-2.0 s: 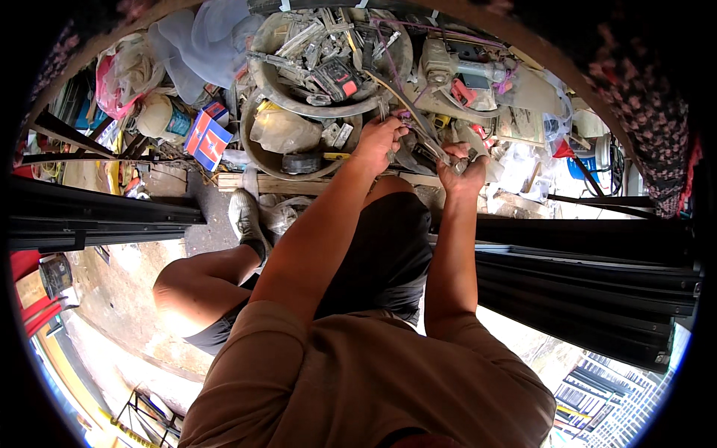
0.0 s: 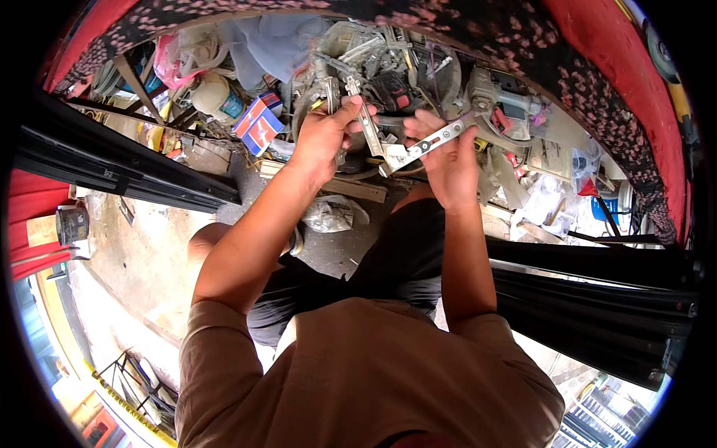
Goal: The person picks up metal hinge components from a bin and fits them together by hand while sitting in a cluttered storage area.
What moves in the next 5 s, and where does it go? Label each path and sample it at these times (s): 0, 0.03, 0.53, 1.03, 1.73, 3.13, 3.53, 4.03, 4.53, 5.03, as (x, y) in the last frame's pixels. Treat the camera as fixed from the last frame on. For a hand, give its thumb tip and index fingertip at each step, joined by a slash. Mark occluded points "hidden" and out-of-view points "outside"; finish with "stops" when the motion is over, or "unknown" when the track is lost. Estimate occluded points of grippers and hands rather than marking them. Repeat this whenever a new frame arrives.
metal friction hinge: (394, 155) (391, 155) (374, 169) (357, 169) (348, 177) (368, 171) (383, 161) (385, 176) (382, 178) (381, 185)
folded metal friction hinge: (333, 99) (329, 98) (314, 117) (307, 115) (299, 116) (298, 115) (289, 111) (299, 110) (296, 112) (304, 112)
left hand: (358, 101)/(363, 104) (355, 102)/(361, 105) (341, 124)/(346, 118) (337, 125)/(339, 111) (328, 122)/(335, 99) (318, 108)/(338, 104) (315, 103)/(320, 103) (326, 113)/(335, 108) (325, 112)/(332, 113) (331, 118)/(336, 119)
right hand: (479, 128)/(419, 112) (478, 129)/(415, 108) (482, 144)/(374, 87) (442, 167)/(353, 103) (310, 242)/(338, 101) (407, 158)/(336, 121) (451, 122)/(332, 128) (471, 136)/(337, 140) (468, 120)/(333, 143) (478, 144)/(338, 141)

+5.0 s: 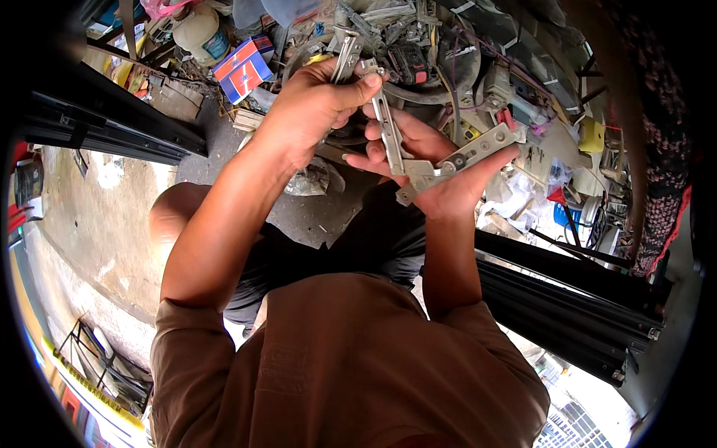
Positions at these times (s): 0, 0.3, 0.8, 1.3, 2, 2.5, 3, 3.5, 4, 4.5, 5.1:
metal friction hinge: (419, 170) (437, 171) (430, 160) (421, 153) (411, 152) (402, 153) (394, 124) (395, 112) (384, 124) (372, 106) (380, 106)
folded metal friction hinge: (345, 65) (347, 72) (355, 66) (371, 82) (377, 100) (355, 102) (367, 91) (368, 90) (333, 77) (323, 71) (352, 79)
left hand: (381, 81)/(379, 83) (388, 84)/(392, 81) (391, 86)/(394, 81) (402, 104)/(403, 100) (403, 118)/(406, 120) (391, 108)/(409, 101) (398, 135)/(403, 100) (405, 127)/(403, 106) (371, 82)/(371, 77) (362, 71)/(356, 70) (387, 108)/(380, 91)
right hand: (519, 154)/(378, 109) (532, 150)/(391, 113) (514, 123)/(378, 116) (477, 114)/(382, 129) (444, 117)/(387, 140) (429, 113)/(378, 140) (385, 144)/(401, 115) (391, 131)/(392, 117) (401, 115)/(394, 106) (378, 132)/(380, 124) (375, 122)/(381, 112)

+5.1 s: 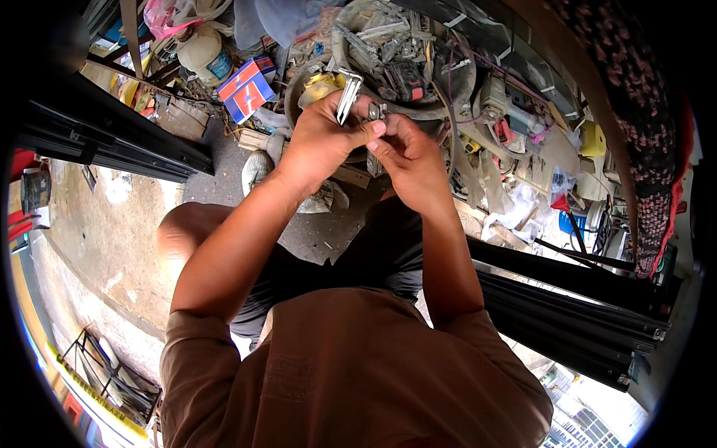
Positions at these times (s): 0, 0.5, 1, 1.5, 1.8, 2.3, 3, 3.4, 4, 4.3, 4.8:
metal friction hinge: (375, 125) (373, 125) (374, 147) (373, 159) (371, 164) (368, 168) (355, 160) (367, 156) (369, 164) (361, 152) (365, 143)
folded metal friction hinge: (347, 100) (352, 105) (356, 112) (360, 113) (362, 115) (358, 112) (293, 85) (304, 86) (338, 101) (334, 100) (328, 100)
left hand: (381, 127)/(374, 111) (378, 130)/(362, 116) (380, 140)/(369, 127) (384, 138)/(380, 129) (387, 138)/(381, 133) (387, 137)/(378, 132) (326, 86)/(320, 91) (335, 86)/(330, 91) (369, 113)/(368, 103) (367, 109)/(370, 103) (361, 99)/(365, 98)
right hand: (371, 141)/(377, 130) (369, 140)/(382, 136) (374, 154)/(382, 144) (380, 148)/(385, 120) (379, 153)/(387, 126) (378, 153)/(385, 126) (421, 165)/(436, 147) (439, 153)/(444, 131) (361, 216)/(387, 129) (330, 218)/(365, 125) (358, 166)/(378, 128)

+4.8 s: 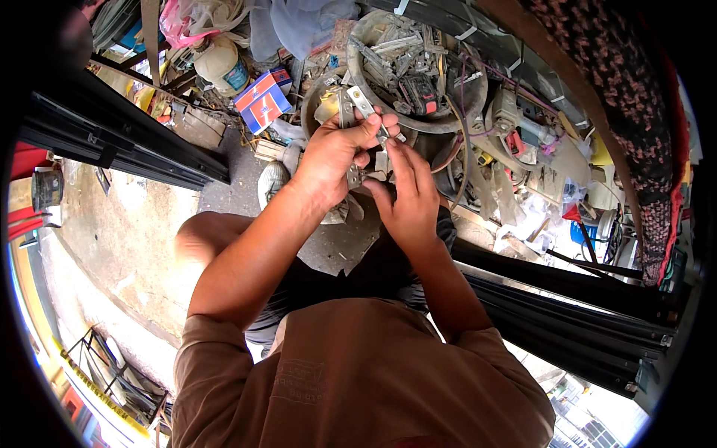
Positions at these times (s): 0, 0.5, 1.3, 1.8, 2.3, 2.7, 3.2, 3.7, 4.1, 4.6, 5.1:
metal friction hinge: (382, 157) (412, 165) (385, 148) (385, 198) (393, 189) (441, 193) (457, 181) (458, 177) (436, 169) (451, 179) (441, 182)
folded metal friction hinge: (346, 114) (344, 115) (351, 122) (372, 137) (373, 135) (349, 133) (333, 123) (342, 135) (357, 134) (415, 204) (403, 195)
left hand: (379, 114)/(382, 112) (371, 118)/(370, 121) (378, 127)/(374, 135) (390, 151)/(384, 155) (396, 140)/(390, 147) (345, 73)/(406, 112) (288, 62)/(365, 90) (351, 86)/(379, 113) (380, 122)/(403, 129) (444, 237)/(454, 221) (437, 219)/(440, 203)
right hand: (375, 179)/(395, 142) (415, 170)/(420, 146) (384, 197)/(384, 147) (361, 230)/(393, 165) (379, 222)/(405, 159) (408, 204)/(481, 149) (433, 183)/(515, 144) (435, 177)/(513, 140) (414, 176)/(484, 135) (480, 147)/(455, 143) (468, 140)/(448, 134)

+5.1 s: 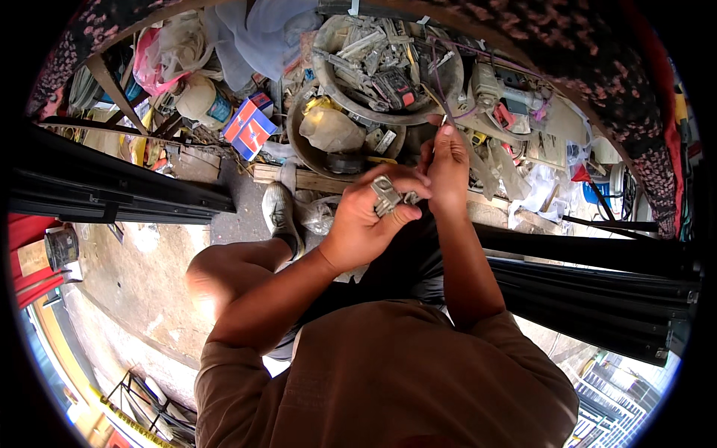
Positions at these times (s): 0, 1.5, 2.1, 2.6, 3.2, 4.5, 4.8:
metal friction hinge: (426, 174) (377, 213) (377, 163) (392, 180) (406, 175) (427, 167) (424, 166)
folded metal friction hinge: (385, 196) (331, 160) (352, 170) (345, 159) (359, 161) (374, 174) (371, 173)
left hand: (424, 213)/(425, 197) (355, 145)/(361, 134) (377, 160)/(379, 140) (376, 160)/(383, 149) (387, 166)/(395, 152) (411, 204)/(415, 180) (405, 203)/(413, 185)
right hand: (448, 125)/(428, 123) (424, 171)/(408, 139) (416, 155)/(396, 130) (449, 133)/(405, 116) (461, 128)/(409, 110) (480, 127)/(420, 117) (465, 132)/(425, 121)

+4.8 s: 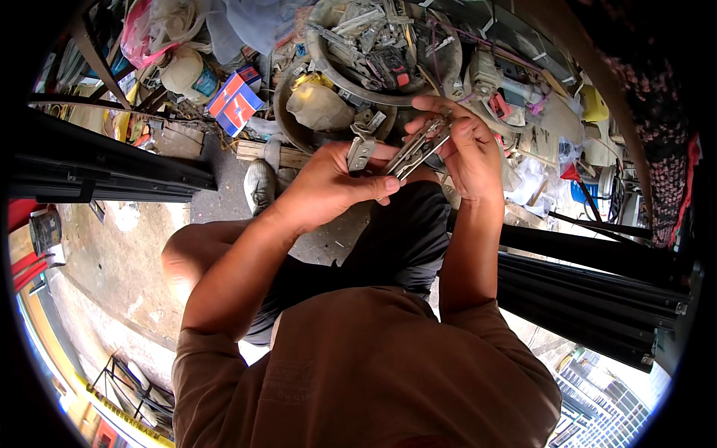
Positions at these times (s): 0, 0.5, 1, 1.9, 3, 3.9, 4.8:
metal friction hinge: (418, 148) (410, 144) (411, 146) (374, 161) (364, 159) (363, 167) (359, 169)
folded metal friction hinge: (361, 151) (356, 147) (358, 149) (350, 139) (350, 129) (346, 121) (329, 99)
left hand: (396, 185)/(404, 167) (388, 181)/(396, 162) (389, 184)/(398, 163) (378, 157)/(369, 152) (371, 137)/(356, 130) (377, 128)/(375, 125) (354, 98)/(357, 107)
right hand: (465, 115)/(421, 101) (457, 112)/(420, 106) (455, 113)/(423, 108) (403, 117)/(387, 114) (383, 130)/(382, 122) (385, 133)/(380, 132) (393, 119)/(388, 126)

